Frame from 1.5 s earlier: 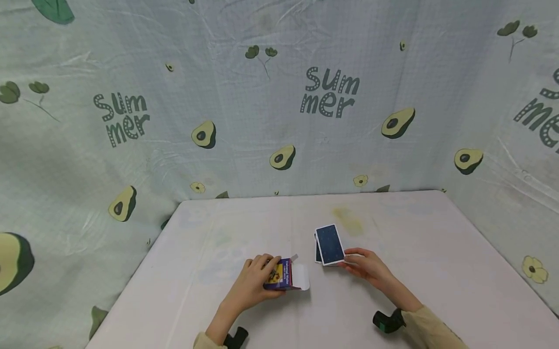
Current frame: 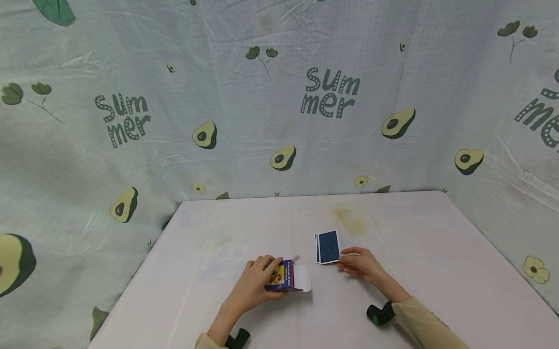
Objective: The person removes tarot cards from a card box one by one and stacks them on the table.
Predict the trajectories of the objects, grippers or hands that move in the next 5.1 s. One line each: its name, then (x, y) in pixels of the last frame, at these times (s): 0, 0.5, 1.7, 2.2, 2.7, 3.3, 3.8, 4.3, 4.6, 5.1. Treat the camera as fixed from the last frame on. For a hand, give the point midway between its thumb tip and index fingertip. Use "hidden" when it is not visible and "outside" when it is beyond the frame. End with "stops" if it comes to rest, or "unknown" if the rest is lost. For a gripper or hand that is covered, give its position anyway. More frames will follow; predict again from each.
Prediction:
purple tarot card box: (282, 275) (283, 275) (283, 275) (283, 275) (286, 273) (289, 270) (293, 269) (297, 268) (300, 269) (303, 271)
left hand: (281, 277) (282, 276) (282, 276) (282, 276) (286, 274) (288, 271) (293, 271) (297, 270) (299, 271) (302, 272)
right hand: (336, 256) (337, 257) (339, 259) (342, 258) (338, 262) (332, 264) (325, 266) (319, 267) (317, 269) (314, 269)

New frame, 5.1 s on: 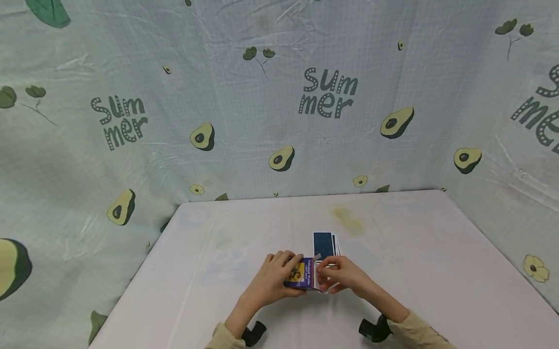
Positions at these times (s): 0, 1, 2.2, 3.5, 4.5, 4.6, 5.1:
purple tarot card box: (301, 273) (303, 277) (300, 275) (293, 279) stops
left hand: (301, 275) (303, 279) (300, 277) (294, 281) stops
right hand: (313, 271) (314, 276) (317, 273) (320, 271) (326, 269) stops

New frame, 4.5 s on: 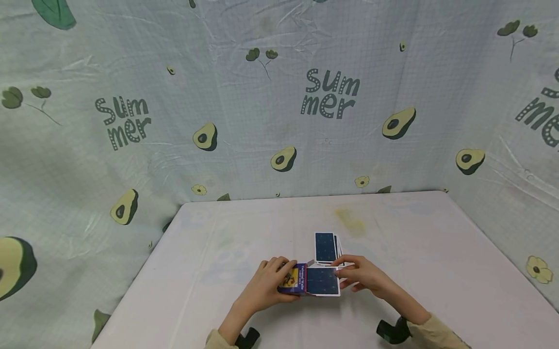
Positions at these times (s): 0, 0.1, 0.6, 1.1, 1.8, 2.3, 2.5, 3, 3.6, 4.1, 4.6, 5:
blue-backed tarot card: (321, 281) (321, 281) (322, 280) (324, 278) (326, 277) (329, 271) (329, 268) (330, 260) (333, 247) (333, 241) stops
right hand: (328, 269) (329, 268) (332, 267) (334, 265) (338, 263) (343, 259) (344, 258) (345, 258) (345, 252) stops

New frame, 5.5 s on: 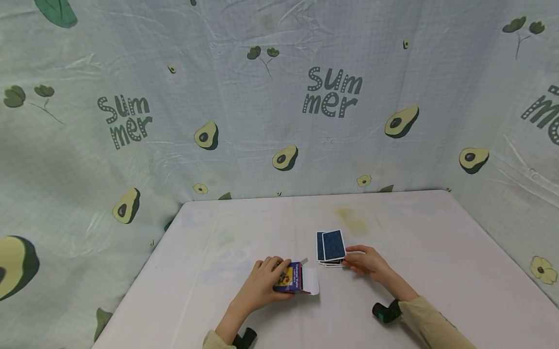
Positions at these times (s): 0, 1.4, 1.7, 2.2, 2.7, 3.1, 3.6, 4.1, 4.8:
right hand: (342, 254) (341, 258) (341, 257) (341, 258) (340, 261) (335, 263) (330, 266) (325, 270) (319, 274)

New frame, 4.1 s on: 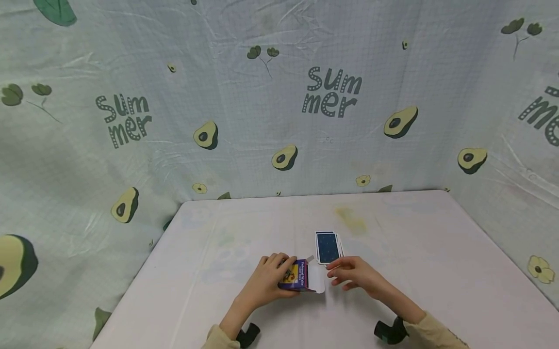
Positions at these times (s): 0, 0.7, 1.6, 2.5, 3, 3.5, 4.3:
right hand: (325, 269) (318, 273) (313, 274) (313, 277) (315, 277) (317, 276) (321, 270)

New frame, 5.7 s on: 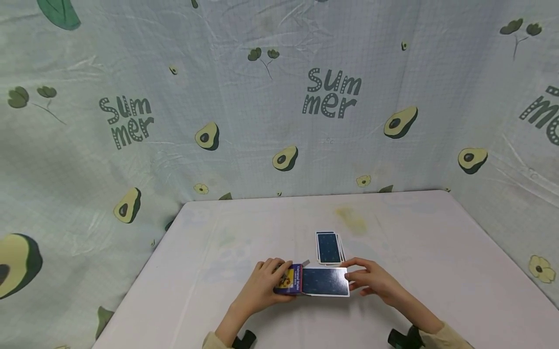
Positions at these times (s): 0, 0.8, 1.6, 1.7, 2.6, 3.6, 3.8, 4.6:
blue-backed tarot card: (326, 281) (331, 277) (336, 268) (336, 266) (337, 257) (332, 246) stops
right hand: (338, 270) (345, 266) (353, 259) (353, 257) (353, 251) (344, 252) (343, 251) (340, 252)

